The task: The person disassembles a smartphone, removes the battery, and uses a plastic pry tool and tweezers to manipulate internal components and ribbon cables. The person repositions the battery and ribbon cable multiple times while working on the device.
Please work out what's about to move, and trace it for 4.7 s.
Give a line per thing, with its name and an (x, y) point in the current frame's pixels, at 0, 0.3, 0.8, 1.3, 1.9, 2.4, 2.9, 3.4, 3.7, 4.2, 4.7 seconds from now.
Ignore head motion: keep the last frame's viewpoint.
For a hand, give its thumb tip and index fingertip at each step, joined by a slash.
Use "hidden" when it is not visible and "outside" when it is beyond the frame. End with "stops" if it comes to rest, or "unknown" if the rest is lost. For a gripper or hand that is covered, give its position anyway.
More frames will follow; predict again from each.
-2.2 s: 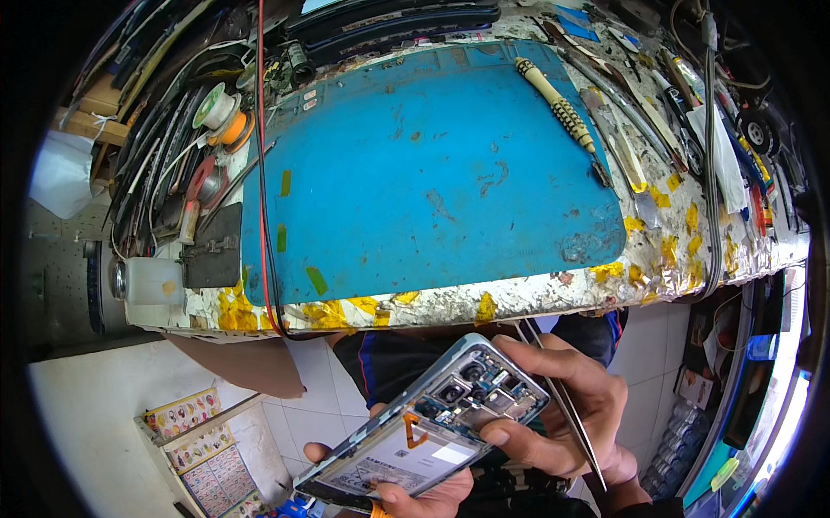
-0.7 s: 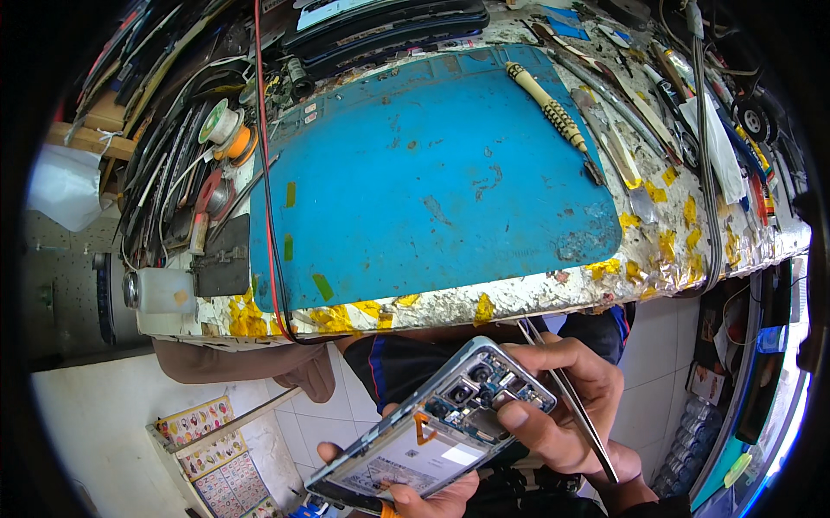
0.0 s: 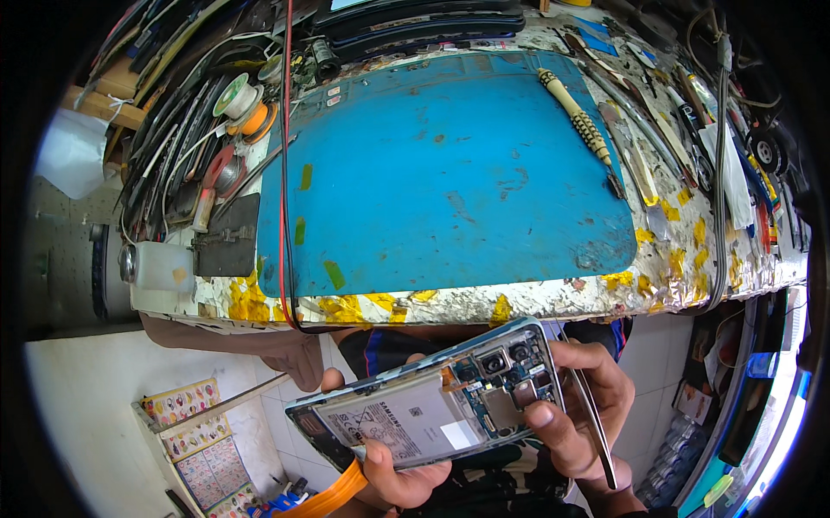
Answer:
opened smartphone with orange ribbon cable: (428, 407) (423, 406) (433, 442) (445, 444) (451, 447) (464, 441) (455, 421) (444, 403) (441, 393) (492, 430) (486, 410)
metal tweezers: (589, 408) (586, 406) (610, 416) (596, 432) (593, 445) (594, 430) (618, 400) (613, 410) (603, 425) (616, 405) (578, 418)
left hand: (361, 440)/(333, 369) (360, 454)/(344, 374) (341, 477)/(378, 417) (341, 448)/(355, 349) (359, 434)/(403, 350) (377, 424)/(424, 348) (378, 454)/(385, 338) (380, 477)/(364, 330) (309, 470)/(401, 331) (342, 414)/(519, 404) (476, 442)/(501, 391)
right hand: (526, 419)/(540, 338) (523, 411)/(538, 343) (590, 458)/(567, 379) (574, 500)/(520, 421) outside/(517, 434) (611, 499)/(525, 406) (603, 415)/(565, 367) (614, 402)/(559, 358) (584, 420)/(535, 379) (548, 388)/(535, 380) (489, 433)/(521, 348)

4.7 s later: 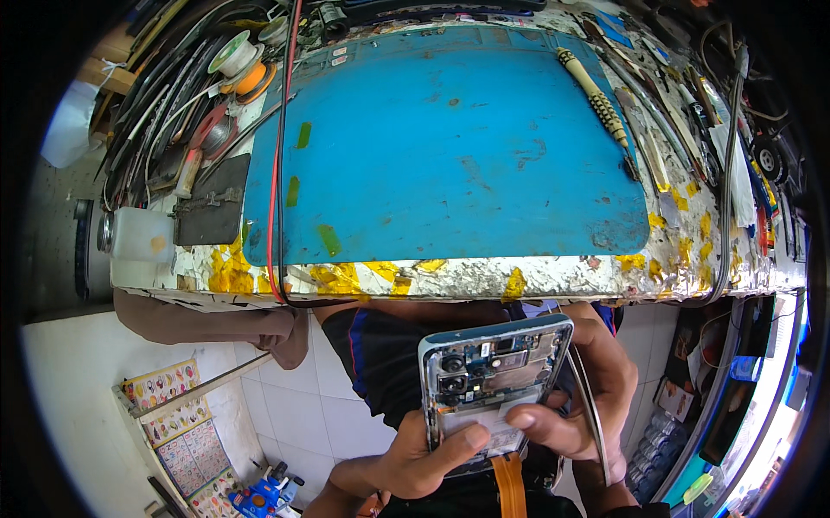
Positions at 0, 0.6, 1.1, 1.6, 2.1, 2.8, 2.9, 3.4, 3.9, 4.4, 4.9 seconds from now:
opened smartphone with orange ribbon cable: (488, 395) (488, 392) (471, 399) (464, 395) (454, 403) (454, 422) (455, 421) (459, 412) (470, 414) stops
metal tweezers: (587, 404) (569, 416) (598, 403) (620, 383) (622, 419) (607, 438) (607, 438) (607, 441) (614, 439) (610, 445) (604, 446)
left hand: (476, 430)/(500, 376) (476, 446)/(480, 407) (472, 430)/(502, 371) (460, 417)/(515, 381) (433, 436)/(476, 391) (437, 455)/(464, 392) (435, 454)/(465, 390) (445, 444)/(458, 384) (446, 446)/(459, 394) (463, 438)/(506, 393) (451, 432)/(486, 375)
right hand: (494, 420)/(528, 329) (454, 435)/(513, 348) (551, 390)/(534, 320) (585, 383)/(595, 351) (558, 439)/(592, 406) (535, 446)/(579, 421) (532, 447)/(577, 423) (525, 435)/(568, 423) (548, 439)/(570, 427) (551, 449)/(576, 434) (538, 448)/(565, 430)

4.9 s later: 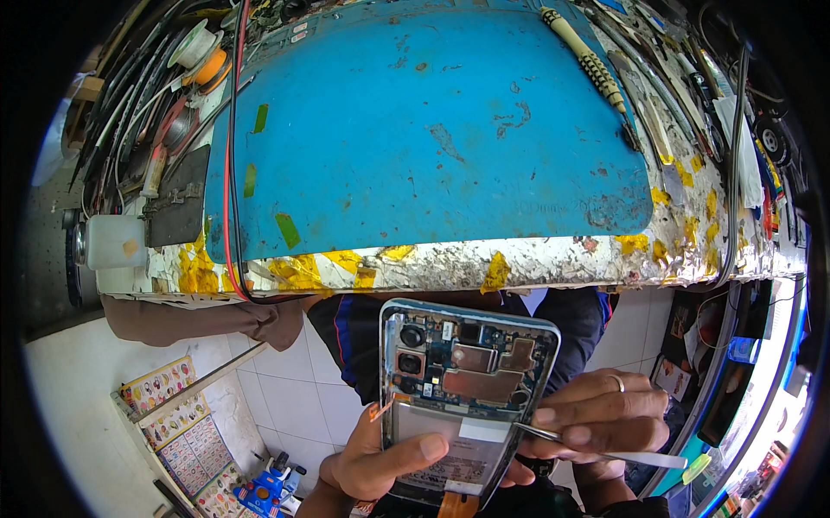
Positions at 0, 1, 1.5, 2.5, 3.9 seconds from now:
opened smartphone with orange ribbon cable: (460, 412) (329, 374) (346, 371) (403, 352) (413, 367)
metal tweezers: (602, 451) (696, 448) (585, 498) (508, 465) (513, 485)
left hand: (434, 435)/(473, 368) (260, 470)/(355, 276) (430, 496)/(231, 329) (284, 403)/(426, 274) (441, 470)/(357, 410)
right hand: (529, 451)/(558, 433) (667, 485)/(709, 422) outside/(584, 505) (497, 514)/(525, 470) (488, 503)/(508, 513)

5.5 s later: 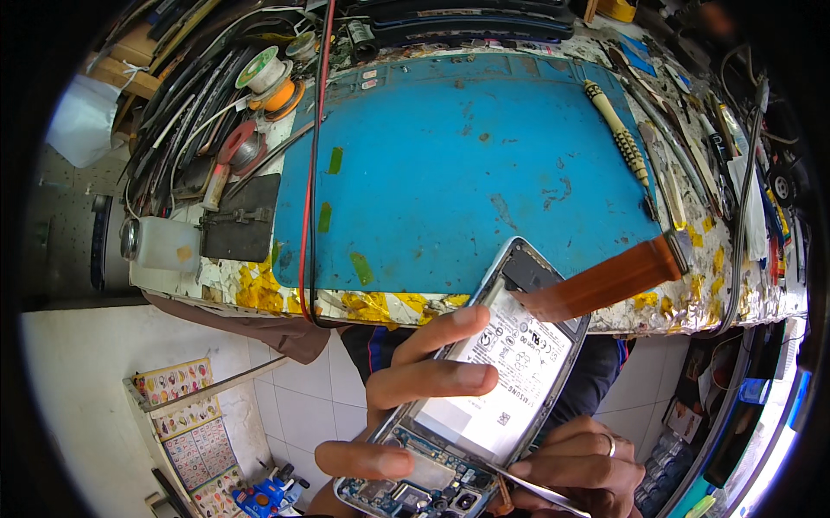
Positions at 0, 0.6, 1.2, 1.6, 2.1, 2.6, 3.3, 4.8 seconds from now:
metal tweezers: (534, 488) (537, 493) (534, 487) (531, 488) (532, 486) (524, 481) (523, 485) (522, 472)
left hand: (503, 481)/(404, 462) (497, 488)/(396, 466) (521, 482)/(389, 481) (512, 467)/(394, 463) (514, 454)/(408, 451) (495, 486)/(382, 474) (489, 476)/(405, 453) (491, 482)/(405, 465)
right hand: (529, 514)/(526, 494) (541, 512)/(531, 508) (530, 491)/(527, 491) (548, 498)/(527, 482) (531, 496)/(519, 498) (521, 501)/(507, 477) (524, 500)/(509, 476) (494, 495)/(556, 490)

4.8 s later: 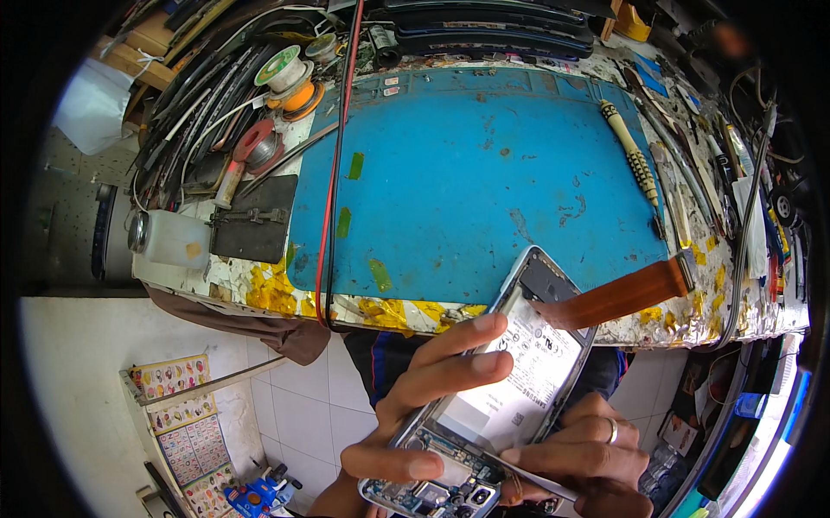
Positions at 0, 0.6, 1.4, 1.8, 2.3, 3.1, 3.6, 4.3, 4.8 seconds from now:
opened smartphone with orange ribbon cable: (485, 395) (481, 397) (474, 393) (471, 390) (496, 363) (508, 291) (505, 295) (499, 286) (500, 287)
metal tweezers: (532, 477) (525, 485) (528, 471) (519, 471) (563, 429) (554, 388) (554, 381) (557, 367) (559, 373)
left hand: (502, 485)/(422, 469) (437, 472)/(432, 379) (514, 495)/(393, 412) (515, 481)/(406, 392) (525, 475)/(460, 306) (516, 381)/(451, 230) (519, 385)/(453, 230) (519, 381)/(444, 228) (518, 390)/(449, 231)
right hand: (505, 498)/(563, 493) (508, 510)/(568, 505) (518, 497)/(547, 505) (529, 502)/(539, 500) (517, 440)/(544, 456) (518, 386)/(560, 410) (516, 382)/(551, 410) (528, 390)/(551, 406) (514, 373)/(558, 391)

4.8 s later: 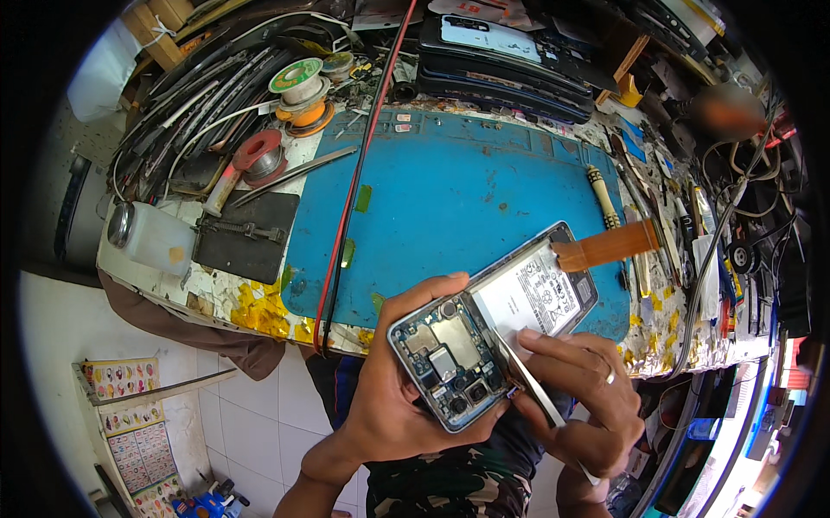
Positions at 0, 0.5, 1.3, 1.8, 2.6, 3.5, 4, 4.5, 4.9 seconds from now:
metal tweezers: (542, 399) (537, 394) (540, 394) (543, 396) (549, 401) (579, 404) (537, 405) (538, 400) (518, 376)
right hand: (501, 400)/(544, 413) (500, 393)/(529, 414) (492, 387)/(535, 404) (495, 390)/(531, 399) (499, 390)/(537, 399) (531, 409)/(584, 428) (494, 408)/(540, 441) (492, 407)/(526, 396) (516, 402)/(534, 395)

